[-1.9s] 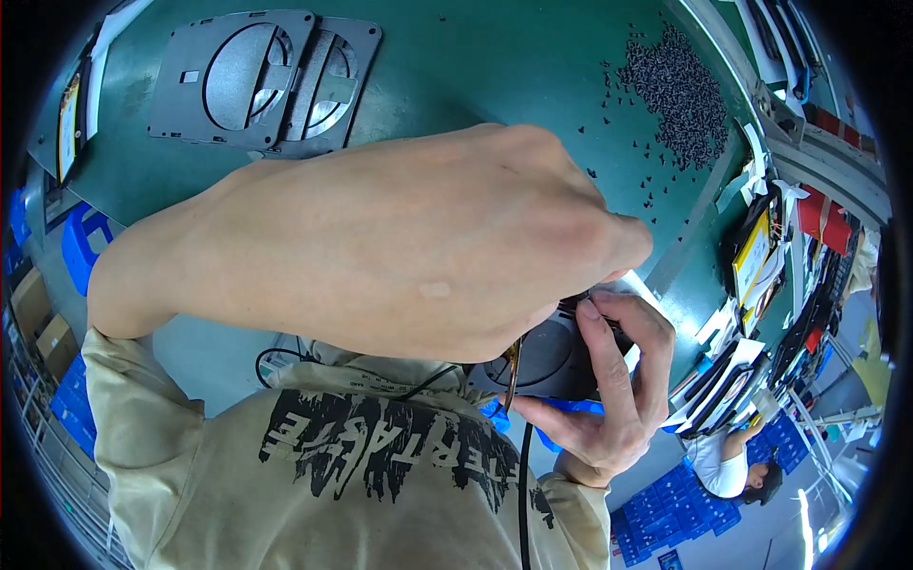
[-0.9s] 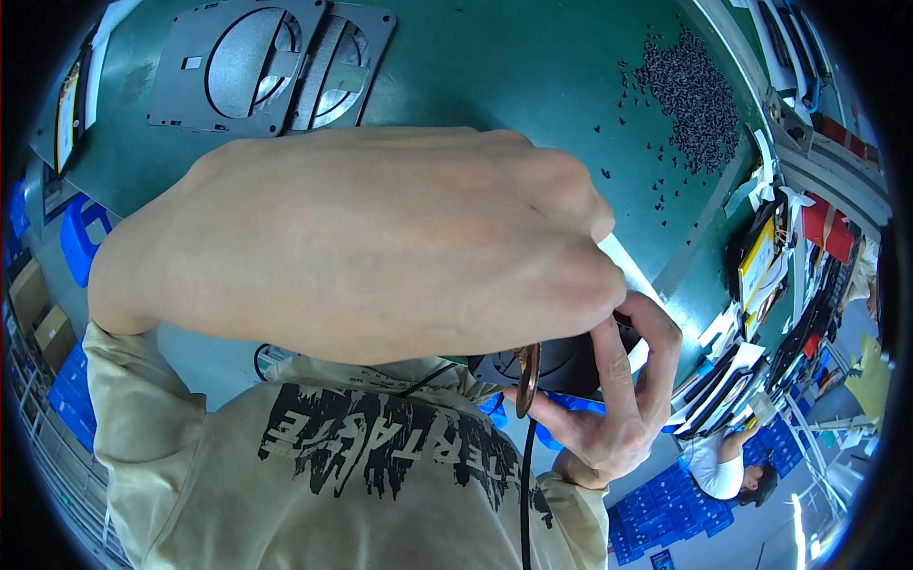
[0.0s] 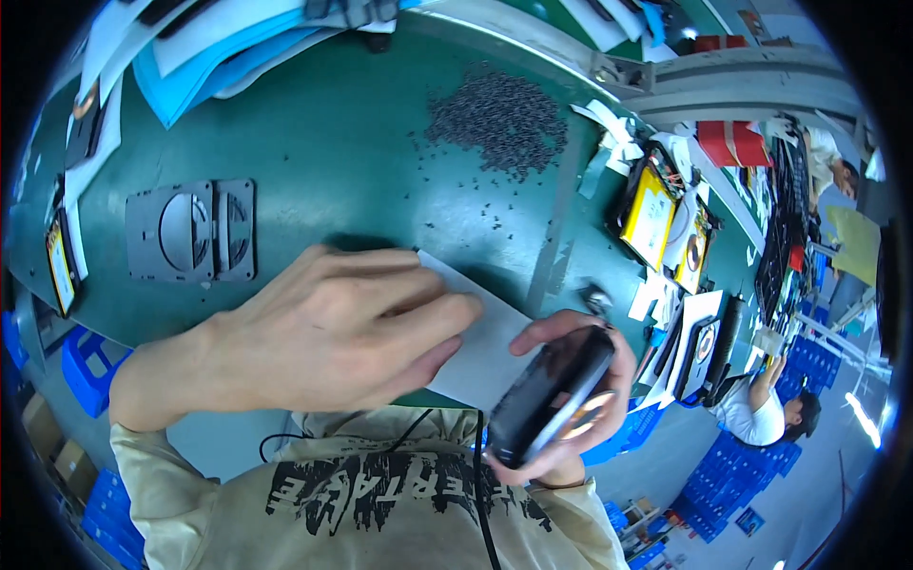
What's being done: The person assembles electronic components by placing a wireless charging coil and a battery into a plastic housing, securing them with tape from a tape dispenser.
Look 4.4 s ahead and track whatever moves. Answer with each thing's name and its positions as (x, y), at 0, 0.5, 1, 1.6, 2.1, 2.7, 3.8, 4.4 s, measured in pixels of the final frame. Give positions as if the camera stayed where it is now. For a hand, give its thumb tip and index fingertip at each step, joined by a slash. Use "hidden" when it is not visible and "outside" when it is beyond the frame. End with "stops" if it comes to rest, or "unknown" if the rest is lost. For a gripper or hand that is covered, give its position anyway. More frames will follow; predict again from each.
black power bank housing with attached copper coil: (549, 396) (498, 327) (504, 329) (514, 336) (515, 338) (535, 324) (531, 334) (519, 300)
left hand: (427, 361)/(465, 308) (456, 372)/(494, 293) (456, 357)/(500, 294) (458, 351)/(504, 292) (465, 352)/(503, 299) (461, 337)/(530, 269) (454, 330)/(517, 288) (445, 330)/(465, 234)
right hand: (474, 458)/(583, 314) (428, 357)/(550, 279) (457, 387)/(576, 297) (519, 355)/(545, 296) (510, 354)/(538, 293) (555, 353)/(577, 284) (546, 362)/(566, 288) (615, 391)/(597, 289)

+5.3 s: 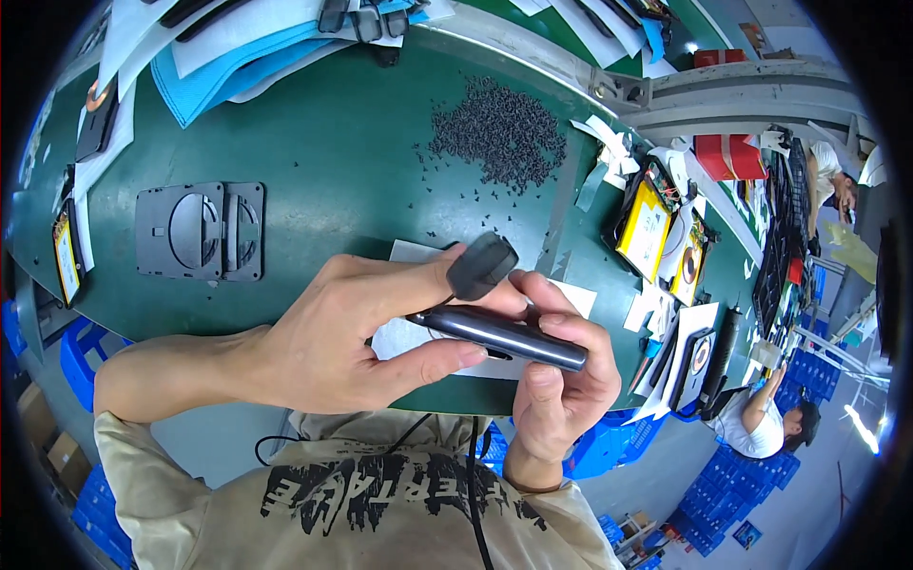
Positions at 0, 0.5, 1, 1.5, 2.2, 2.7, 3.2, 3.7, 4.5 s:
black power bank housing with attached copper coil: (499, 335) (505, 338) (513, 326) (504, 335) (503, 341) (547, 330) (528, 393) (528, 382) (522, 359)
left hand: (468, 352)/(501, 299) (461, 341)/(503, 301) (460, 323)/(512, 264) (466, 323)/(505, 289) (463, 253)/(506, 266) (465, 368)/(532, 285) (465, 412)/(520, 347) (470, 394)/(528, 340) (477, 373)/(534, 312)
right hand: (527, 367)/(538, 317) (524, 366)/(541, 322) (578, 356)/(567, 294) (561, 381)/(564, 308) (537, 442)/(636, 280) (638, 410)/(630, 285) (563, 465)/(558, 358) (543, 419)/(572, 335) (545, 399)/(565, 325)

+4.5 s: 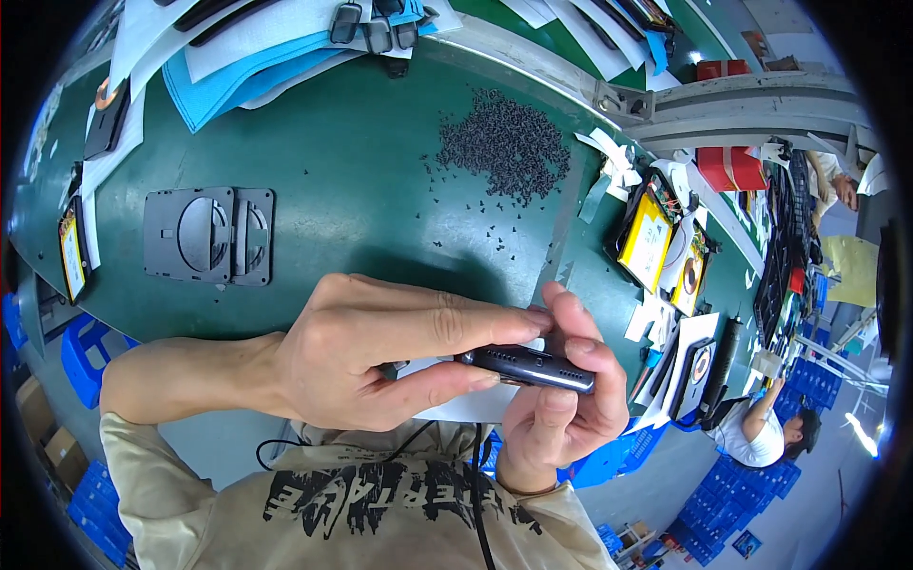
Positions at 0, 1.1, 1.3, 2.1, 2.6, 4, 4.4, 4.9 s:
black power bank housing with attached copper coil: (525, 368) (533, 385) (533, 378) (519, 361) (522, 362) (513, 349) (527, 372) (522, 372)
left hand: (480, 380)/(537, 322) (478, 399)/(512, 350) (475, 390)/(509, 344) (468, 368)/(518, 326) (469, 368)/(516, 330) (473, 275)/(512, 278) (464, 305)/(491, 294) (455, 317)/(485, 303)
right hand: (546, 407)/(567, 335) (529, 410)/(576, 355) (537, 395)/(567, 334) (511, 377)/(533, 325) (535, 394)/(542, 337) (478, 486)/(647, 318) (528, 483)/(636, 310) (547, 470)/(618, 291)

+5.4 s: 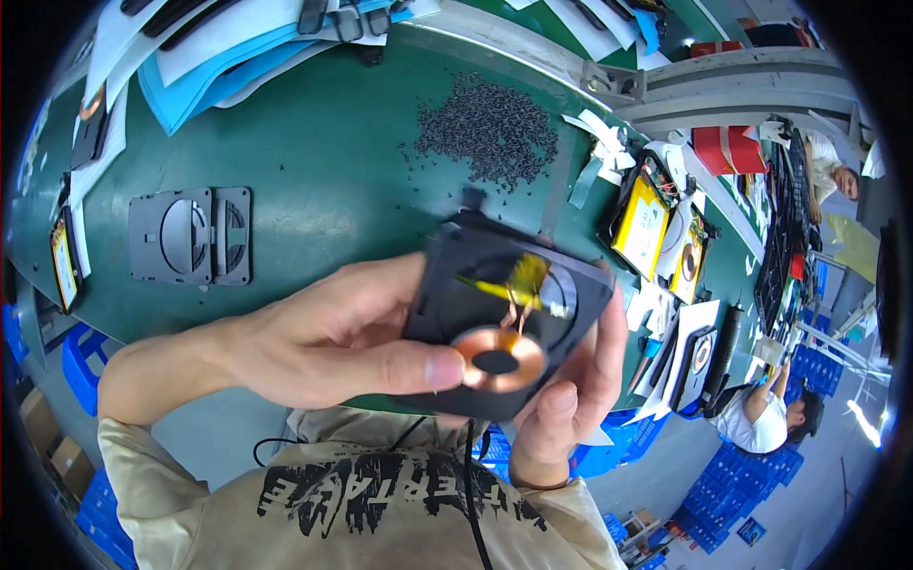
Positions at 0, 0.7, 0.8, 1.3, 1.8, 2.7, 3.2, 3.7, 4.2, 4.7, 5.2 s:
black power bank housing with attached copper coil: (506, 316) (526, 361) (525, 361) (476, 359) (469, 356) (477, 356) (441, 321) (453, 346) (467, 361) (473, 354) (467, 352)
left hand: (455, 385)/(505, 307) (440, 508)/(532, 229) (439, 509)/(531, 235) (448, 501)/(526, 223) (447, 477)/(523, 248) (457, 457)/(534, 251) (455, 458)/(474, 186) (445, 469)/(506, 213) (446, 459)/(511, 223) (455, 457)/(518, 228) (457, 453)/(510, 228)
right hand: (555, 413)/(597, 264) (533, 360)/(530, 314) (533, 358)/(528, 313) (536, 413)/(546, 313) (422, 442)/(505, 312) (424, 449)/(509, 304) (432, 425)/(532, 294) (443, 433)/(503, 322) (439, 435)/(495, 316) (432, 452)/(494, 309) (430, 448)/(485, 305)

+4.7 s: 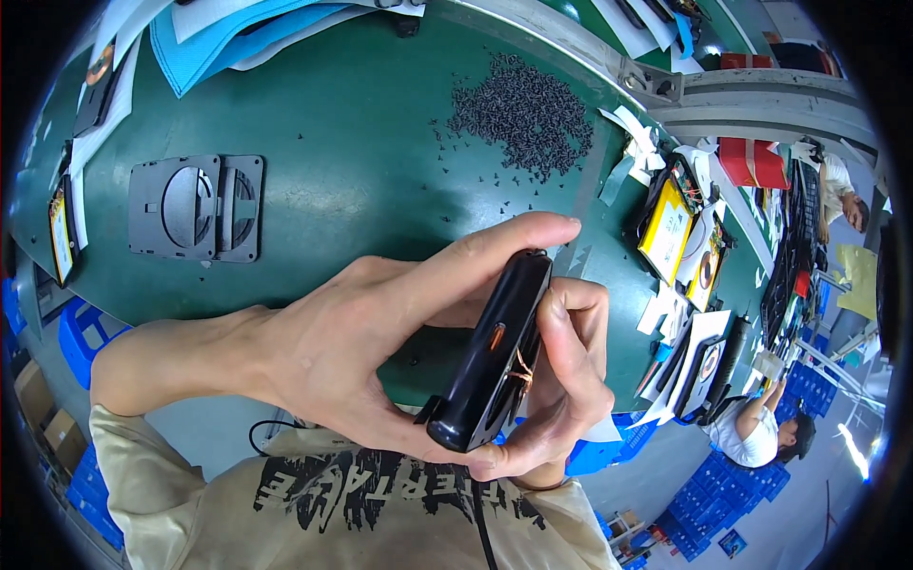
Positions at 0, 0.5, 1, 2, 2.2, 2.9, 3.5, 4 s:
black power bank housing with attached copper coil: (495, 352) (488, 348) (475, 342) (505, 351) (504, 351) (506, 348) (441, 305) (437, 306)
left hand: (468, 459)/(553, 221) (470, 454)/(544, 220) (455, 481)/(543, 216) (476, 471)/(567, 211) (477, 471)/(560, 217) (472, 471)/(559, 221) (460, 461)/(477, 130) (466, 461)/(459, 115)
right hand: (442, 451)/(519, 304) (439, 447)/(510, 300) (447, 441)/(537, 306) (446, 455)/(528, 300) (448, 452)/(537, 298) (449, 449)/(535, 295) (448, 448)/(569, 319) (450, 443)/(568, 319)

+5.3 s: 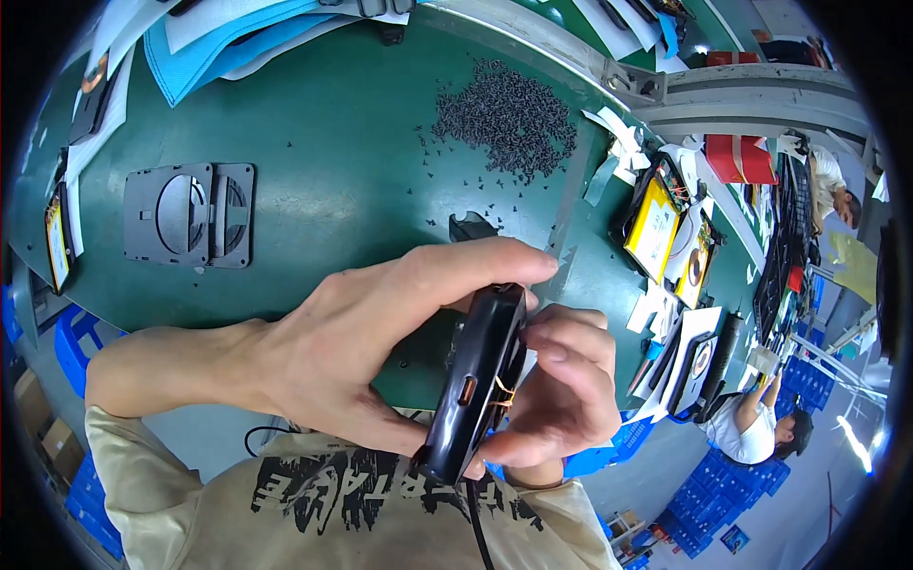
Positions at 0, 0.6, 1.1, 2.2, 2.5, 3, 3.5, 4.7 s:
black power bank housing with attached copper coil: (476, 382) (474, 366) (470, 370) (467, 381) (474, 386) (475, 381) (490, 400) (487, 403)
left hand: (454, 462)/(537, 249) (452, 474)/(547, 240) (450, 463)/(532, 227) (452, 465)/(545, 255) (454, 454)/(542, 260) (459, 458)/(547, 259) (460, 436)/(537, 290) (461, 436)/(532, 299)
right hand: (454, 452)/(546, 343) (471, 405)/(538, 341) (471, 412)/(547, 349) (497, 428)/(543, 380) (474, 440)/(518, 411) (475, 428)/(517, 397) (459, 450)/(539, 394) (452, 437)/(528, 416)

